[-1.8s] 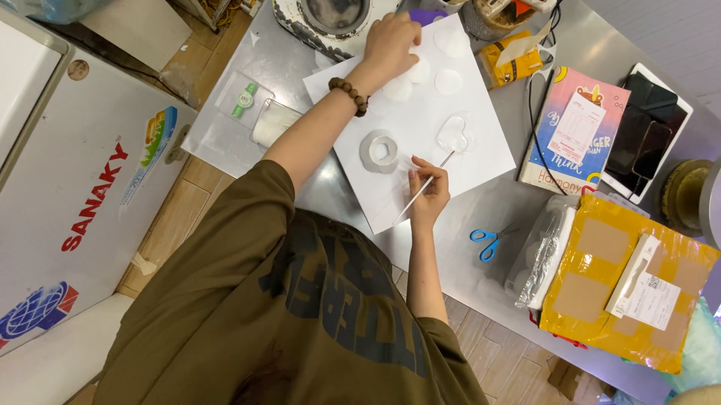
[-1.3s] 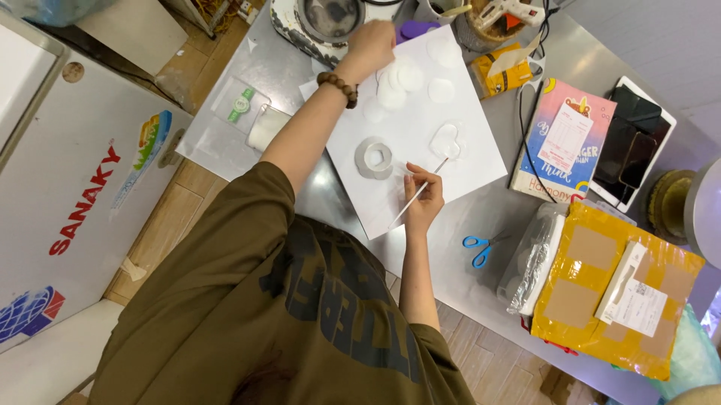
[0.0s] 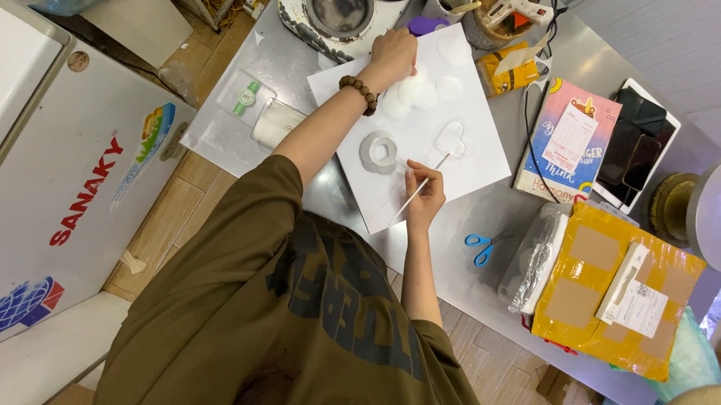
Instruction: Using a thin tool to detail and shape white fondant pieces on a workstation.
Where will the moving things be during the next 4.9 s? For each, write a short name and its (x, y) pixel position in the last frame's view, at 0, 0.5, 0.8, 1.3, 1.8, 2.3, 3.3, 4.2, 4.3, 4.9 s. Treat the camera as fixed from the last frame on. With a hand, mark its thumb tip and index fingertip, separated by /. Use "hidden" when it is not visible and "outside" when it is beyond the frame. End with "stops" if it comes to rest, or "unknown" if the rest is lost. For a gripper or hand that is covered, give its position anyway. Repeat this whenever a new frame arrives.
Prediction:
thin white brush: (422, 186) (424, 185) (423, 186) (421, 186) (416, 189) (417, 189) (414, 187) (407, 184) (406, 184) (492, 151)
thin white round petal: hidden (416, 48) (411, 46) (392, 63) (385, 158) (381, 172) (379, 172) (376, 169) (376, 168) hidden
left hand: (412, 71)/(409, 67) (420, 32)/(420, 25) (406, 44)/(406, 27) (399, 54)/(390, 50) (376, 157)/(376, 149) (369, 168)/(369, 169) (368, 168)/(368, 172) (377, 169)/(374, 165) stops
right hand: (407, 172)/(415, 173) (407, 173)/(415, 173) (409, 171)/(416, 173) (410, 168)/(415, 172) (400, 168)/(415, 176) (390, 168)/(414, 177) (388, 167)/(411, 176) (387, 168)/(399, 182) (387, 166)/(396, 181) (480, 131)/(465, 141)

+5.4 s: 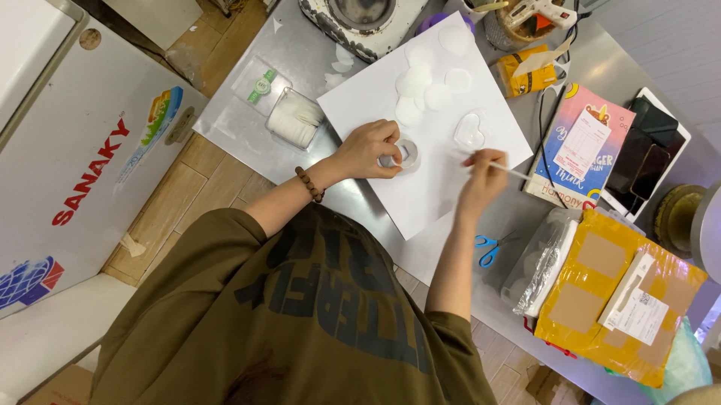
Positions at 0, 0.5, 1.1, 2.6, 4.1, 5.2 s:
thin white brush: (504, 170) (466, 176) (513, 141) (445, 172) (469, 180) (440, 183)
left hand: (399, 168)/(393, 161) (401, 170)/(394, 162) (401, 169)/(395, 162) (403, 172)/(396, 163) (385, 145)/(385, 142) (385, 136)/(386, 127)
right hand: (486, 145)/(473, 154) (451, 160)/(437, 167) (502, 125)/(494, 137) (421, 156)/(412, 166) (457, 163)/(443, 166) (431, 160)/(432, 163)

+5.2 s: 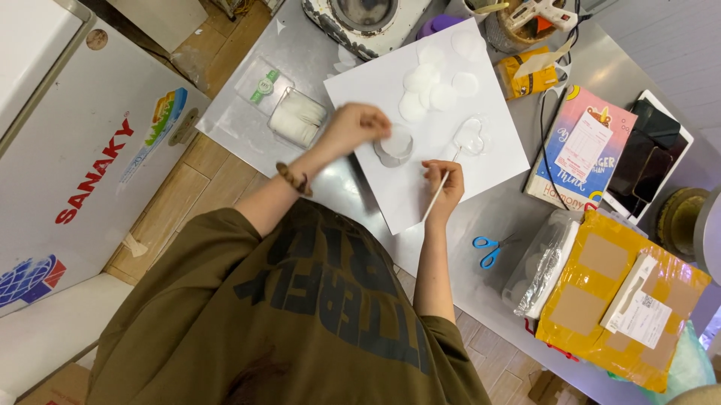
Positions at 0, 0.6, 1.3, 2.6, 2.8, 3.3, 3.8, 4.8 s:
thin white round petal: (395, 139) (405, 150) (399, 163) (406, 103) (404, 95) hidden hidden hidden
thin white round petal: hidden hidden hidden hidden hidden hidden (433, 71) (398, 159)
left hand: (387, 137)/(388, 127) (394, 159)/(398, 134) (393, 160)/(388, 160) (405, 94)/(403, 67) (403, 82)/(402, 68) (436, 100)/(437, 80) (424, 66)/(442, 67) (389, 157)/(386, 139)
right hand: (433, 161)/(434, 165) (425, 162)/(426, 172) (412, 162)/(431, 171) (412, 167)/(422, 177) (411, 166)/(422, 176) (411, 165)/(421, 175) (411, 165)/(420, 174) (410, 160)/(426, 171)

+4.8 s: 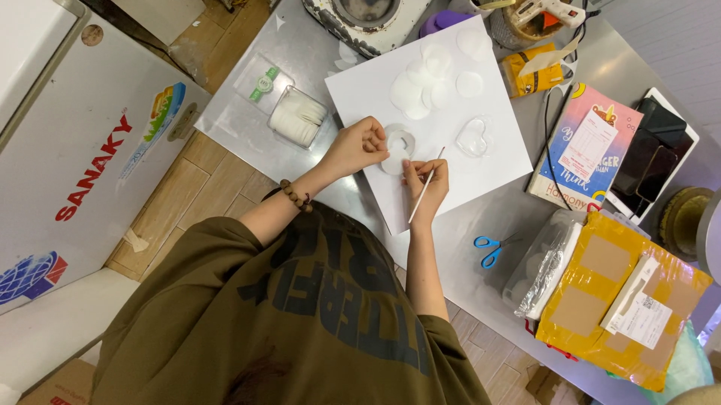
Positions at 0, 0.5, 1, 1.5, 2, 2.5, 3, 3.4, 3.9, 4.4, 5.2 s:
thin white brush: (426, 186) (427, 184) (426, 183) (428, 182) (427, 182) (425, 177) (411, 169) (413, 163) (505, 192) (506, 176) (435, 167)
left hand: (385, 157)/(383, 139) (384, 156)/(380, 139) (384, 156)/(380, 141) (390, 153)/(389, 135) (392, 152)/(392, 136) (398, 148)/(389, 150) (396, 144)/(388, 142) (391, 147)/(386, 141) (386, 146)/(380, 140) stops
right hand: (406, 160)/(423, 171) (408, 159)/(423, 170) (408, 157)/(423, 169) (410, 156)/(424, 169) (411, 157)/(424, 169) (408, 154)/(422, 165) (402, 150)/(409, 164) (394, 150)/(405, 162) (492, 159)/(486, 159) (477, 153)/(469, 159) (422, 151)/(407, 153)

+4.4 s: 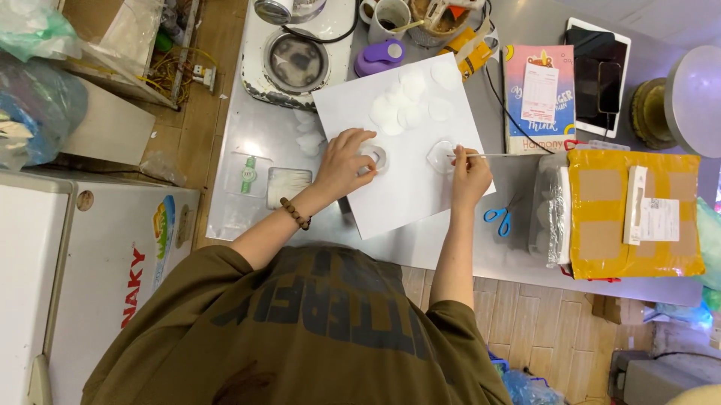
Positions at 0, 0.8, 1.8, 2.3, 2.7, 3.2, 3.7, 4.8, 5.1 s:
thin white brush: (493, 155) (430, 174) (490, 145) (420, 171) (412, 171) (408, 164) (416, 162) (413, 193) (418, 193)
left hand: (375, 172)/(370, 168) (377, 175)/(374, 170) (376, 174)/(373, 169) (378, 173)/(373, 168) (378, 174)/(373, 166) (378, 176)/(374, 167) (378, 177)/(374, 168) (375, 163)/(367, 157) (367, 139)/(354, 138)
right hand: (459, 147)/(455, 154) (413, 166)/(400, 172) (459, 135)/(456, 146) (385, 162)/(385, 163) (377, 163)/(378, 166) (374, 159)/(375, 161) (384, 159)/(385, 162) (398, 168)/(396, 162) (403, 168)/(403, 162)

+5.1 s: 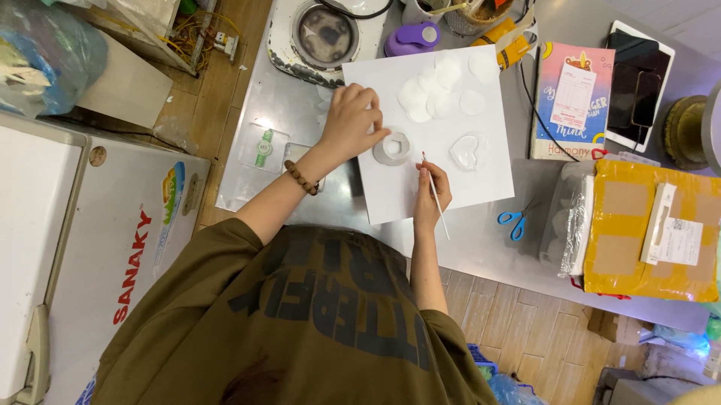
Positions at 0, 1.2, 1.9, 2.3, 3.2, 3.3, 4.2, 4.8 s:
thin white brush: (436, 196) (434, 199) (434, 199) (432, 198) (432, 199) (434, 199) (422, 193) (421, 189)
thin white round petal: hidden hidden hidden hidden (389, 94) (383, 95) (386, 168) (390, 161)
left hand: (389, 135)/(375, 133) (398, 136)/(392, 134) (390, 111)/(389, 118) (387, 164)/(406, 135) (383, 97)/(382, 80) (375, 94)/(378, 83) (381, 160)/(380, 146) (380, 154)/(373, 144)
right hand: (424, 169)/(423, 163) (421, 171)/(422, 166) (421, 171)/(422, 166) (421, 172)/(422, 167) (420, 173)/(422, 168) (421, 172)/(422, 168) (399, 166)/(414, 174) (402, 158)/(416, 168)

